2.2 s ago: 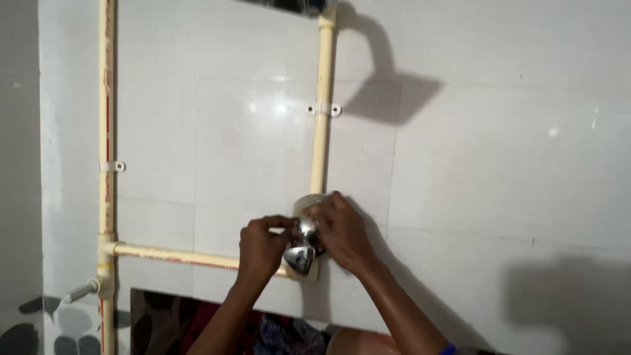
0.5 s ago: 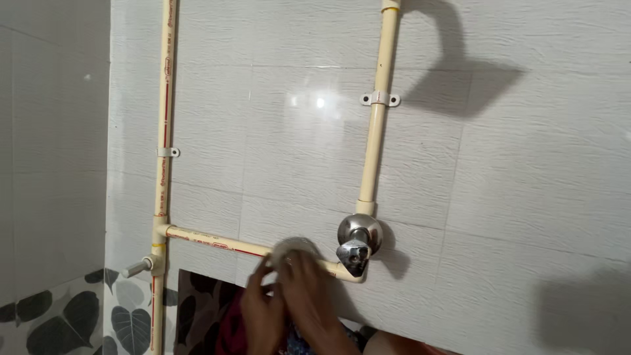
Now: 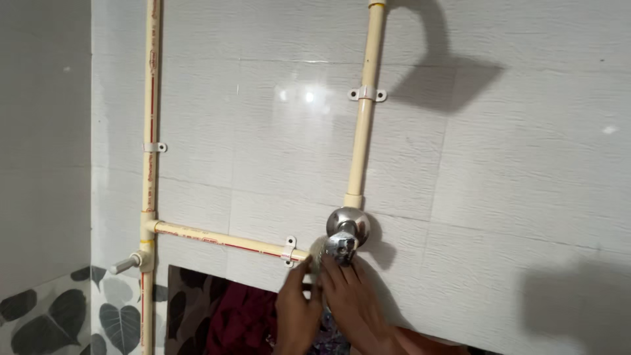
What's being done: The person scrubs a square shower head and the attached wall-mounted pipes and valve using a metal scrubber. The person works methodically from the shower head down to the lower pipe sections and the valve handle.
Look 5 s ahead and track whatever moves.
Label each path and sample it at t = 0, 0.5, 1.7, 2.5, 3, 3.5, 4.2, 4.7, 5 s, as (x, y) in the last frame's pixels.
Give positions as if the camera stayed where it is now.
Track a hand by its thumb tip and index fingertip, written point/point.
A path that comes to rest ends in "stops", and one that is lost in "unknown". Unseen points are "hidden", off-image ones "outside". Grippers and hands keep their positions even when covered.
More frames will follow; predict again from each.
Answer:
steel wool scrubber: (321, 253) (383, 265) (378, 244) (317, 252) (357, 218) (367, 218) (340, 218) (344, 216) (333, 224)
left hand: (318, 284)/(308, 259) (348, 271)/(330, 240) (346, 281)/(322, 240) (324, 260)/(315, 239) (343, 222)/(354, 200) (359, 222)/(356, 211) (340, 226)/(338, 226) (344, 225)/(340, 219) (336, 241)/(331, 222)
right hand: (332, 291)/(323, 267) (369, 284)/(390, 262) (359, 249)/(370, 239) (356, 278)/(358, 268) (364, 243)/(371, 219) (362, 242)/(369, 231) stops

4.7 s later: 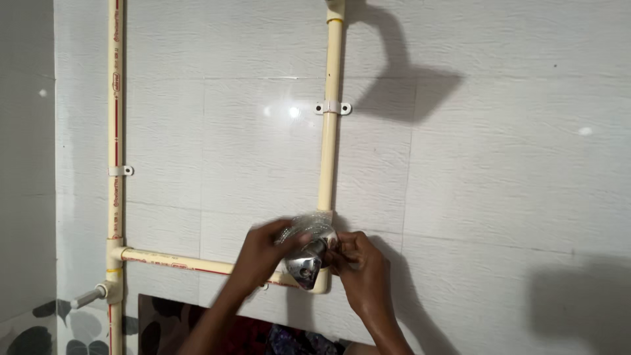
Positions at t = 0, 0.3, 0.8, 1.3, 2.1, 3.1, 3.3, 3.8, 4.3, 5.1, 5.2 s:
steel wool scrubber: (305, 230) (293, 239) (292, 236) (332, 238) hidden (312, 267) (312, 271) (308, 274) (275, 288) (302, 268) (301, 267)
left hand: (304, 239)/(302, 232) (297, 257)/(293, 237) (287, 247)/(288, 234) (330, 252)/(321, 251) (318, 247)/(309, 240) (281, 267)/(301, 253) (287, 276)/(303, 256) (284, 268)/(301, 254) (283, 287)/(269, 263) (300, 298)/(320, 265) (302, 296)/(310, 260)
right hand: (326, 253)/(331, 238) (326, 256)/(331, 239) (326, 256)/(331, 236) (329, 284)/(335, 261) (301, 280)/(305, 273) (340, 342)/(338, 336) outside outside/(337, 352) (314, 259)/(294, 244) (313, 258)/(306, 233) (315, 257)/(305, 236)

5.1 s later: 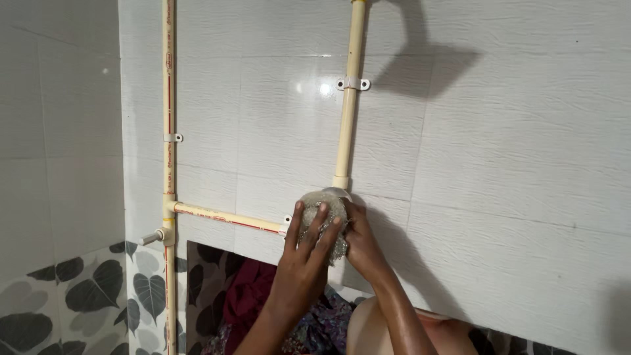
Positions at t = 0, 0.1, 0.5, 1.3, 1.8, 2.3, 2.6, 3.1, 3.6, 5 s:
steel wool scrubber: (323, 219) (323, 218) (310, 226) (320, 217) (298, 200) (355, 201) (350, 201) (340, 201) (316, 234) (342, 257)
left hand: (321, 245)/(338, 216) (323, 243)/(330, 212) (312, 249)/(301, 213) (313, 237)/(317, 205) (309, 206)/(303, 194) (357, 199)/(348, 200) (353, 213)/(351, 207) (342, 206)/(339, 195) (301, 223)/(313, 218) (344, 264)/(339, 253)
right hand: (335, 215)/(330, 194) (337, 215)/(330, 197) (331, 209)/(321, 196) (331, 214)/(318, 210) (332, 223)/(323, 200) (352, 296)/(341, 288) (359, 299)/(348, 292) (346, 281)/(337, 275) (353, 270)/(345, 261) (354, 262)/(376, 240)

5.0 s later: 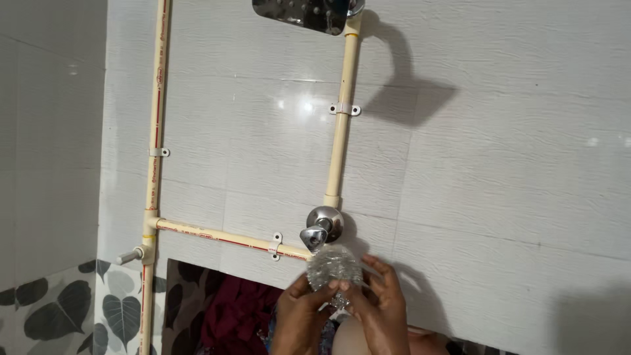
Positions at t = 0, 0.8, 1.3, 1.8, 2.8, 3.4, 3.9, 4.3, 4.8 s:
steel wool scrubber: (333, 270) (325, 231) (329, 225) (328, 207) (330, 211) (349, 225) hidden hidden hidden
left hand: (335, 277)/(329, 267) (319, 253)/(311, 230) (321, 246)/(307, 228) (317, 247)/(317, 231) (317, 252)/(318, 233) (315, 252)/(315, 233) stops
right hand: (345, 275)/(364, 254) (334, 233)/(336, 215) (336, 225)/(333, 218) (327, 221)/(326, 210) (324, 220)/(324, 209) (340, 227)/(347, 214) (311, 272)/(312, 260) (310, 276)/(305, 257) (301, 286)/(306, 263)

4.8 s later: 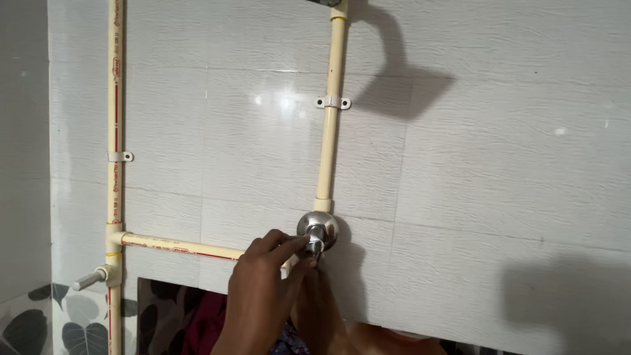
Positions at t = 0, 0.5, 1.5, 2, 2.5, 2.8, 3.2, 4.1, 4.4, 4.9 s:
steel wool scrubber: hidden hidden (285, 247) (293, 251) (295, 260) (294, 252) (300, 256) (297, 255) (312, 257) (307, 257)
left hand: (310, 264)/(306, 240) (310, 262)/(307, 236) (237, 256)/(240, 257) (245, 258)/(249, 254) (249, 261)/(252, 256) (248, 257)/(250, 251) (247, 256)/(249, 249) (247, 256)/(249, 252) stops
right hand: (291, 297)/(296, 272) (297, 292)/(297, 265) (287, 285)/(288, 260) (284, 283)/(286, 262) (287, 289)/(288, 271) (288, 279)/(291, 262) (293, 284)/(294, 263) (298, 281)/(292, 265) (318, 277)/(307, 259) (307, 276)/(300, 258)

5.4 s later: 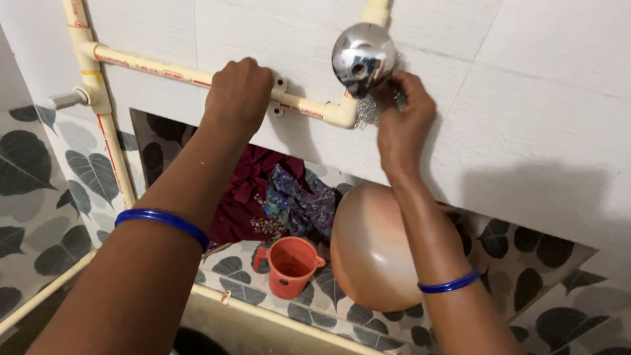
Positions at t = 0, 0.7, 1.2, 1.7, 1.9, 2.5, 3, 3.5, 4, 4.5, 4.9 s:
steel wool scrubber: (379, 103) (344, 0) outside outside outside outside outside (383, 91) (310, 86) (297, 83) (286, 76)
left hand: (255, 90)/(258, 87) (252, 85)/(253, 82) (249, 85)/(251, 80) (250, 83)/(254, 80) (249, 84)/(252, 81) (248, 87)/(250, 82) (249, 93)/(251, 88) (251, 95)/(254, 90) (248, 91)/(252, 90) (243, 100)/(247, 92) (243, 99)/(256, 82)
right hand: (381, 90)/(385, 72) outside/(359, 10) outside outside outside outside outside (358, 98)/(364, 93) (303, 124)/(295, 87) (287, 116)/(280, 90) (277, 111)/(271, 90)

